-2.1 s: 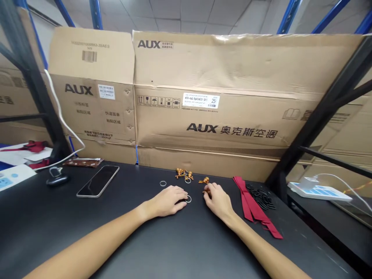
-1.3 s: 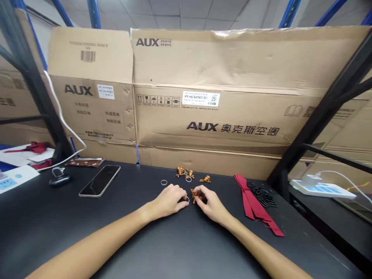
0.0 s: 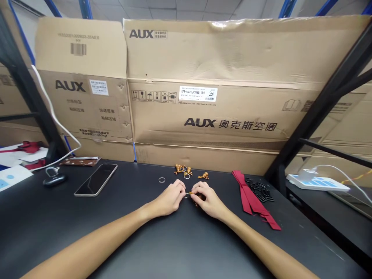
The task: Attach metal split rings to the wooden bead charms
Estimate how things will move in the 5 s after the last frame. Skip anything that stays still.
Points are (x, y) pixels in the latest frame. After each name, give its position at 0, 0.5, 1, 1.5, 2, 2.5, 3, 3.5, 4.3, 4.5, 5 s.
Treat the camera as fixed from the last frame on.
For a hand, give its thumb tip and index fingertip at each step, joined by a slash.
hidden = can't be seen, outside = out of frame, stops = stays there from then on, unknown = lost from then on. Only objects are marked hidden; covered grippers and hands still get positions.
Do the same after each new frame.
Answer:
left hand: (184, 192)/(185, 198) (185, 194)/(185, 199) (185, 195)/(185, 201) (186, 194)/(186, 200) (190, 201)/(188, 204) (188, 199)/(187, 202) stops

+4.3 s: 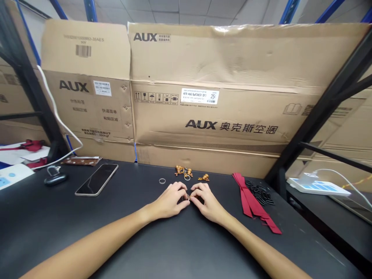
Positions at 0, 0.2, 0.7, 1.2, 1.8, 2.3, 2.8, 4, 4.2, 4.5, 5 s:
orange-brown wooden bead charm: hidden hidden hidden hidden hidden hidden (196, 195) (194, 174) stops
orange-brown wooden bead charm: (204, 177) (204, 177) (204, 177) (204, 177) (204, 177) (204, 177) (204, 177) (204, 177) (204, 177) (203, 181) (200, 186)
silver metal split ring: (188, 198) (189, 197) (189, 197) (189, 197) (189, 199) (189, 198) (188, 198) (188, 177) stops
silver metal split ring: (162, 181) (162, 181) (162, 181) (162, 181) (162, 181) (162, 181) (162, 181) (162, 181) (162, 181) (162, 181) (173, 187)
left hand: (189, 202)/(187, 203) (187, 200)/(188, 204) (187, 200)/(188, 204) (188, 200)/(188, 204) (188, 201)/(187, 204) (187, 200)/(188, 204) (189, 202)/(183, 204) (186, 201)/(185, 188) (186, 200)/(185, 188) (186, 200)/(185, 188) (185, 198)/(179, 185)
right hand: (192, 197)/(192, 201) (192, 196)/(192, 200) (193, 195)/(192, 199) (192, 195)/(193, 199) (192, 196)/(192, 201) (193, 195)/(192, 200) (195, 195)/(197, 202) (190, 203)/(188, 189) (191, 200)/(190, 188) (199, 189)/(200, 177) (202, 188)/(199, 187)

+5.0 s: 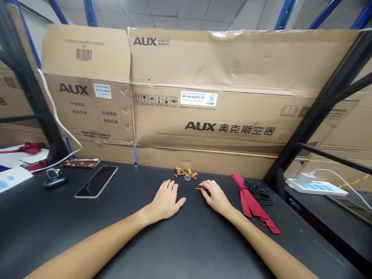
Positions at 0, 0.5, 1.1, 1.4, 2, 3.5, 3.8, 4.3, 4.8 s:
orange-brown wooden bead charm: (200, 188) (197, 192) (195, 193) (196, 194) (194, 196) (193, 197) (195, 197) (197, 198) (193, 199)
silver metal split ring: (174, 188) (186, 195) (179, 196) (182, 197) (183, 196) (189, 199) (186, 194) stops
left hand: (185, 199)/(179, 187) (184, 198)/(184, 196) (184, 200)/(183, 200) (179, 197)/(181, 200) (181, 195)/(181, 200) (189, 206)/(190, 206) (187, 198)/(186, 201) stops
right hand: (202, 189)/(199, 188) (204, 192)/(196, 190) (198, 196)/(193, 194) (199, 196)/(193, 194) (200, 196)/(190, 195) (192, 198)/(191, 203) (196, 195)/(196, 195) (198, 198)/(196, 199) (194, 193)/(192, 195)

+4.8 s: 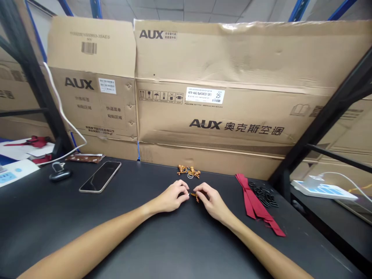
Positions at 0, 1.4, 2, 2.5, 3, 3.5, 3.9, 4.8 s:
right hand: (198, 191)/(195, 193) (194, 197)/(193, 196) stops

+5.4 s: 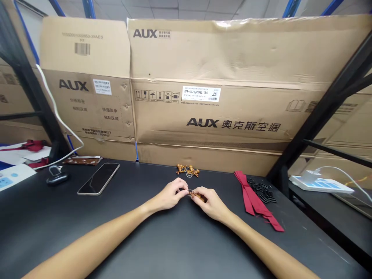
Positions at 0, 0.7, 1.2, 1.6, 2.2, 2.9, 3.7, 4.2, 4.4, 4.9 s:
left hand: (189, 192)/(188, 196) (190, 202)/(187, 205) (189, 201)/(186, 205) (190, 196)/(189, 199) (190, 200)/(188, 203) (190, 200)/(187, 203) (192, 203)/(187, 204) (190, 199)/(189, 202) stops
right hand: (193, 196)/(192, 199) (191, 201)/(188, 200) (192, 202)/(187, 200) (195, 195)/(193, 191) (192, 200)/(191, 202) (193, 199)/(191, 200) stops

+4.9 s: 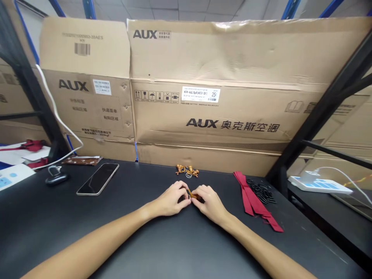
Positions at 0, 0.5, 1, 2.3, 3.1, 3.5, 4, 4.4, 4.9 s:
orange-brown wooden bead charm: (193, 196) (194, 196) (188, 189) (189, 177) (189, 177) (189, 177) (188, 177) (188, 178) (191, 185)
silver metal split ring: hidden hidden (185, 194) (188, 176) (188, 176) (188, 176) hidden hidden hidden
left hand: (190, 201)/(188, 203) (190, 201)/(189, 203) (188, 200)/(185, 198) (183, 195)/(184, 185) (184, 195)/(184, 186) (184, 195)/(185, 186) (184, 194)/(185, 186) (184, 194)/(185, 186) (184, 197)/(190, 183)
right hand: (193, 197)/(192, 198) (193, 196)/(193, 198) (197, 191)/(197, 191) (195, 203)/(191, 187) (194, 202)/(191, 187) (195, 197)/(192, 186) (194, 190)/(191, 177) (196, 189)/(191, 177) (192, 192)/(189, 184)

